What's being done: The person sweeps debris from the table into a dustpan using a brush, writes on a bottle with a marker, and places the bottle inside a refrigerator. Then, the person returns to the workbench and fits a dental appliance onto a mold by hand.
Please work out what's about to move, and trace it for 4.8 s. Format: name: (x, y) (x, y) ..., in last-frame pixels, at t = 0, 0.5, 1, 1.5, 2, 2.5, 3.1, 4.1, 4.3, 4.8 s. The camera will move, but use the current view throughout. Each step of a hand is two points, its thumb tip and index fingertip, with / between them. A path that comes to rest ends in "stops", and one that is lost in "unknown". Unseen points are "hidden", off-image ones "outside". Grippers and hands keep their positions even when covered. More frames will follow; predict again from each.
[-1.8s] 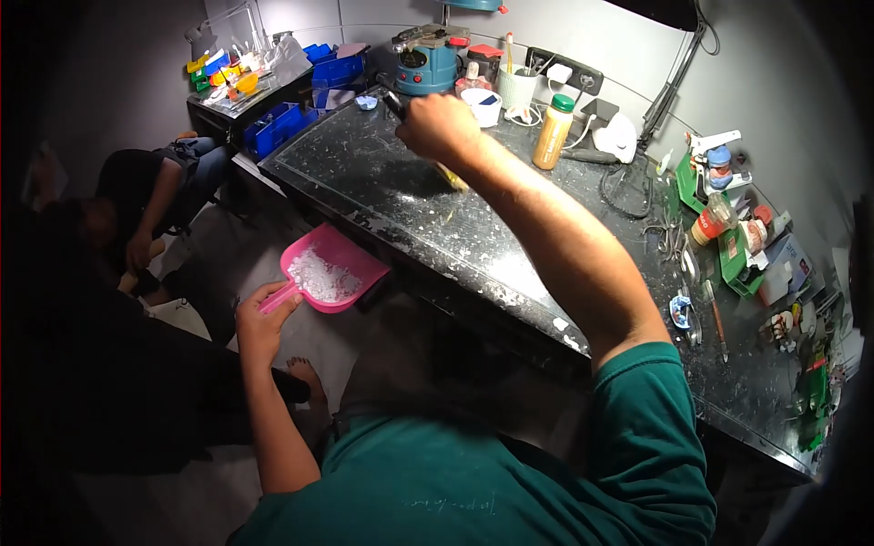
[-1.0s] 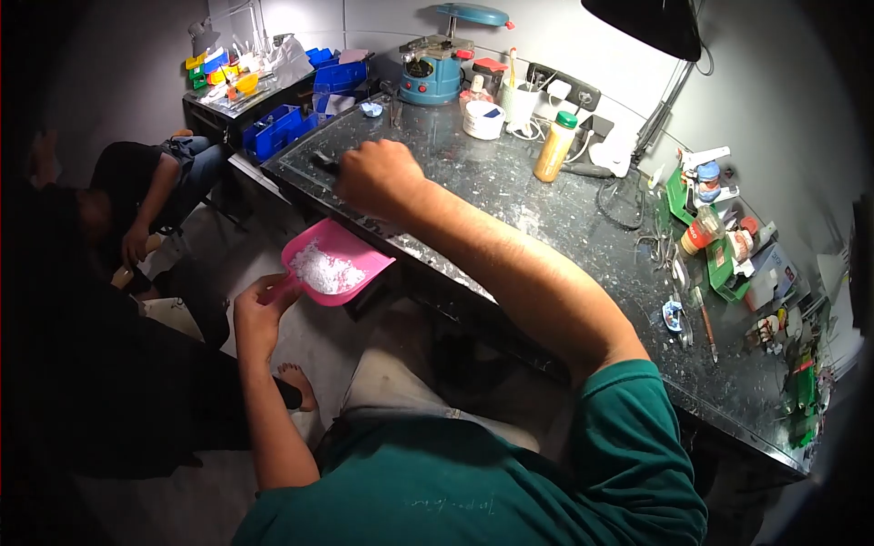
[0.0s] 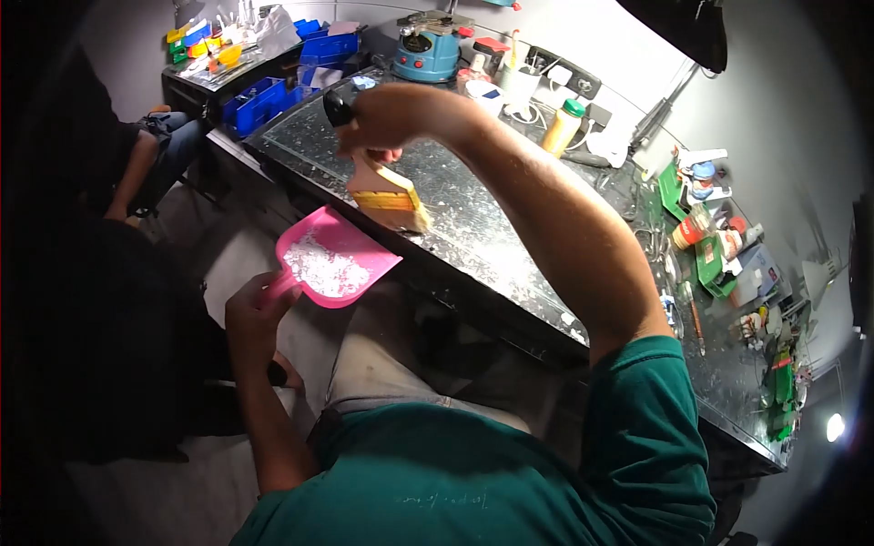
pink dustpan: (332, 259) (339, 264) (355, 257) (419, 167) (391, 169) (417, 178) (353, 107) stops
wide wooden brush: (377, 183) (377, 202) (502, 122) (469, 125) (416, 162) (400, 156) (331, 96) (352, 94) stops
left hand: (296, 292)/(282, 279) (304, 295)/(289, 279) (305, 309)/(292, 281) (423, 222)/(417, 208) (385, 209)/(391, 195) (363, 179)/(372, 177) (307, 110)/(295, 119) (546, 453)/(561, 448) (507, 407)/(485, 404) (517, 406)/(516, 415)
right hand: (344, 155)/(368, 155) (341, 168)/(370, 162) (523, 116)/(533, 110) (483, 183)/(477, 150) (413, 227)/(408, 172) (511, 305)/(496, 246) (529, 446)/(527, 450) (613, 145)/(606, 130) (567, 114)/(580, 99) (589, 340)/(571, 329)

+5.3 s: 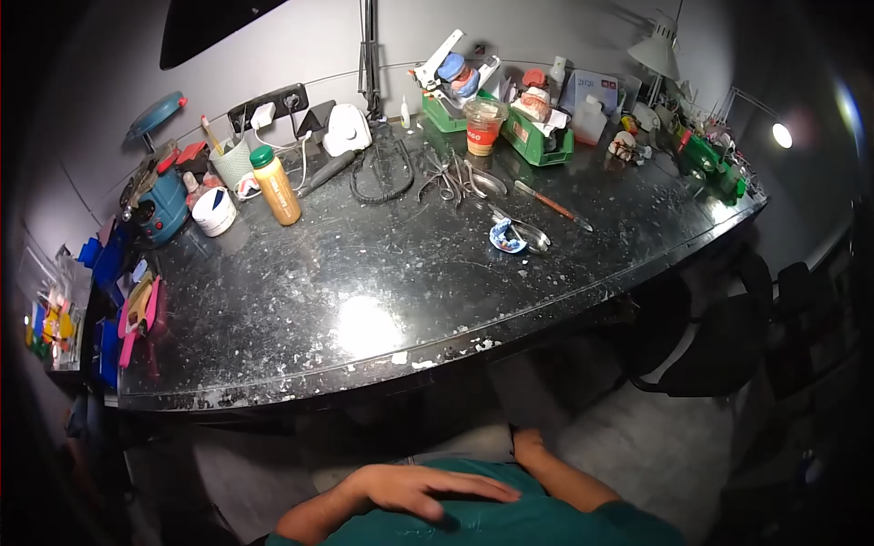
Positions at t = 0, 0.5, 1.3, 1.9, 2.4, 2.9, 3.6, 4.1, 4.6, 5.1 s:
green-capped drink bottle: (275, 187) (275, 187) (299, 176) (603, 62) (729, 371) hidden hidden hidden hidden hidden
left hand: (462, 518)/(509, 487) (318, 329)/(316, 327) (316, 170)/(302, 170) (616, 65)/(592, 56) (756, 389)/(724, 382) unknown
right hand: (516, 445)/(516, 440) (460, 434)/(482, 434) (521, 397)/(551, 384) (690, 275)/(662, 271) (718, 308)/(688, 309) (729, 526)/(710, 530) unknown

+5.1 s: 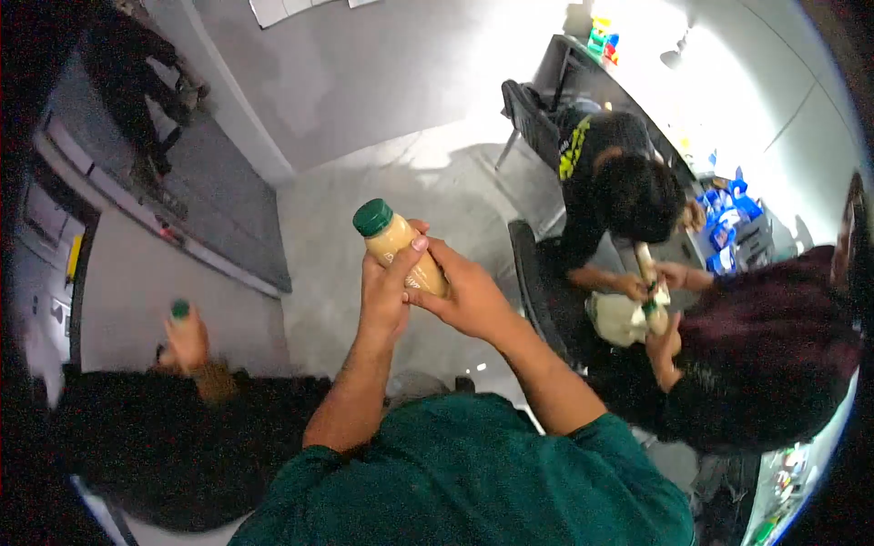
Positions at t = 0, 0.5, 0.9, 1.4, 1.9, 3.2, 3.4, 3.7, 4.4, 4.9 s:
green-capped drink bottle: (402, 251) (424, 68) (291, 81) (96, 262) (91, 260) (90, 250) (93, 250) (94, 249) (151, 306) (152, 291)
white marker: hidden hidden hidden (61, 232) hidden (58, 192) (67, 193) (80, 192) (112, 276) (116, 273)
black marker cap: hidden hidden hidden hidden hidden (52, 172) (60, 183) (72, 180) (136, 297) hidden
left hand: (421, 241)/(414, 222) (212, 109)/(218, 109) (132, 156)/(129, 161) (104, 243)/(94, 260) (99, 265)/(83, 267) (97, 252)/(86, 259) (100, 252)/(87, 261) (101, 249)/(89, 257) (136, 302)/(144, 296) (137, 294)/(151, 286)
right hand: (408, 296)/(421, 242) (407, 81)/(419, 70) (294, 95)/(292, 87) (94, 238)/(92, 243) (64, 285)/(63, 284) (53, 186)/(50, 182) (65, 184)/(58, 188) (80, 183)/(75, 182) (119, 290)/(124, 286) (123, 287)/(127, 282)

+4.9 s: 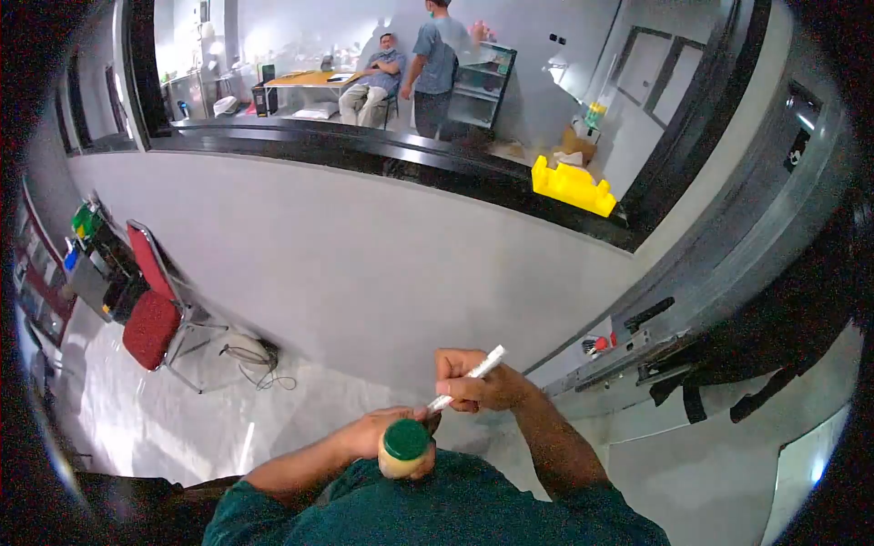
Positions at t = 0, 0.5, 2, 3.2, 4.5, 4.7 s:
green-capped drink bottle: (406, 450) (396, 361) (406, 354) (402, 357) (410, 351) (411, 351)
white marker: (467, 379) (514, 357) (548, 400) (478, 434) (486, 415) (484, 416)
left hand: (422, 405)/(428, 433) (382, 327)/(422, 344) (404, 312)/(413, 326) (410, 317)/(409, 323) (418, 303)/(417, 321) (416, 305)/(415, 322)
right hand: (440, 383)/(454, 384) (501, 368)/(497, 340) (513, 388)/(508, 363) (412, 419)/(411, 397) (425, 398)/(421, 376) (426, 400)/(419, 380)

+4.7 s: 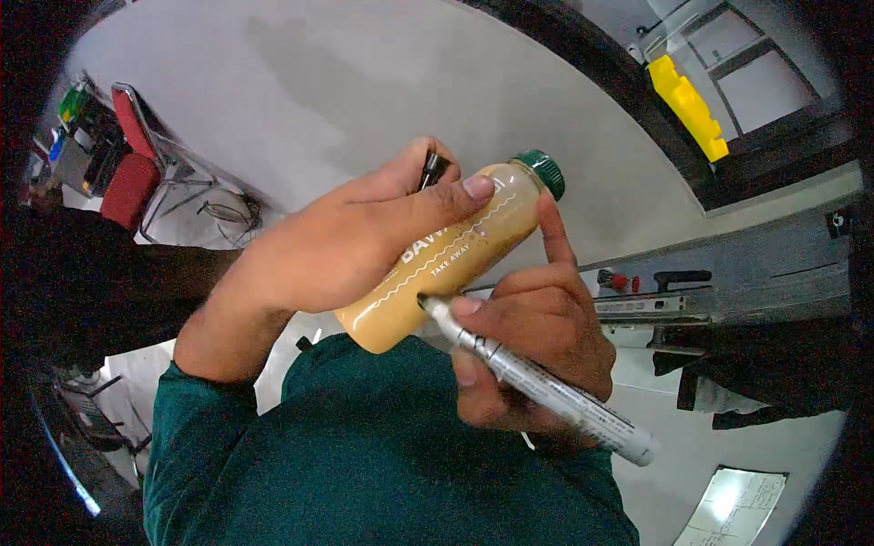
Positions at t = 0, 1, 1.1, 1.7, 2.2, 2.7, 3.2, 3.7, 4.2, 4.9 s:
green-capped drink bottle: (447, 255) (447, 253) (447, 255) (447, 254) (445, 254) (448, 255) (453, 247) (483, 289) (475, 263) (520, 321)
white marker: (535, 381) (563, 381) (552, 371) (579, 366) (579, 343) (598, 347) (615, 354) (650, 204) (659, 343) (626, 235)
black marker cap: (433, 169) (437, 168) (437, 168) (437, 169) (437, 169) (440, 171) (440, 165) (466, 231) (452, 183) hidden
left hand: (477, 183)/(458, 207) (491, 183)/(464, 202) (485, 181)/(462, 200) (485, 166)/(469, 199) (479, 161)/(468, 200) (480, 174)/(471, 196) (482, 164)/(476, 201) (514, 282)/(466, 245) (497, 199)/(476, 212) (515, 373)/(536, 262)
right hand: (462, 348)/(462, 317) (478, 342)/(478, 313) (482, 338)/(483, 309) (493, 333)/(498, 302) (503, 317)/(517, 274) (516, 314)/(527, 277) (530, 326)/(542, 291) (565, 212)/(563, 200) (609, 331)/(620, 264) (554, 278)/(556, 272)

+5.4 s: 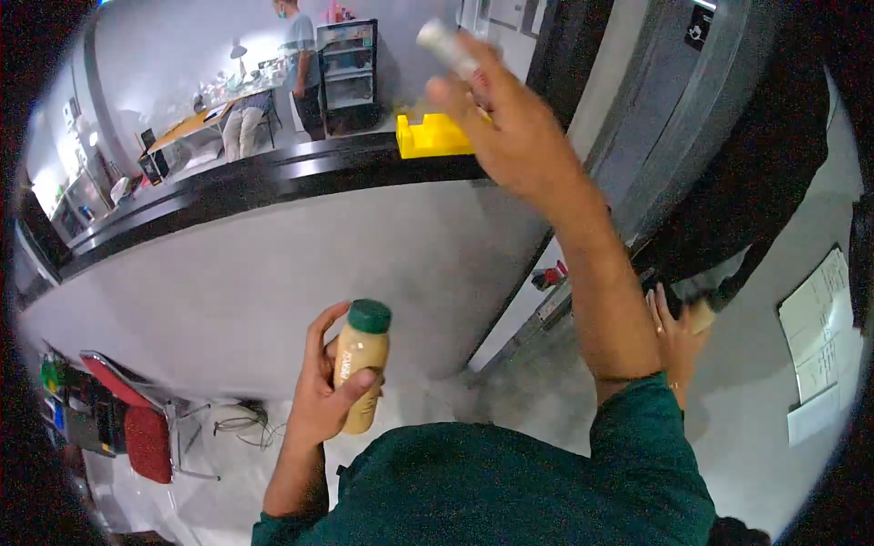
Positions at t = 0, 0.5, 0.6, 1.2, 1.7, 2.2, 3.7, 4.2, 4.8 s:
green-capped drink bottle: (361, 366) (325, 400) (322, 371) (303, 429) (311, 447) (315, 444) (363, 453) (373, 451) (350, 440)
white marker: (462, 61) (426, 125) (420, 120) (431, 122) (441, 119) (445, 122) (405, 399) (423, 401) (403, 380)
left hand: (376, 371)/(341, 310) (319, 383)/(322, 378) (306, 358)/(318, 348) (274, 390)/(314, 407) (283, 401)/(323, 428) (287, 403)/(328, 429) (376, 414)/(381, 412) (379, 416)/(385, 407) (354, 406)/(372, 418)
right hand: (449, 97)/(442, 65) (439, 123)/(436, 108) (433, 118)/(438, 105) (421, 122)/(448, 105) (427, 123)/(453, 107) (434, 127)/(457, 108) (403, 413)/(412, 381) (448, 400)/(423, 370) (471, 440)/(460, 434)

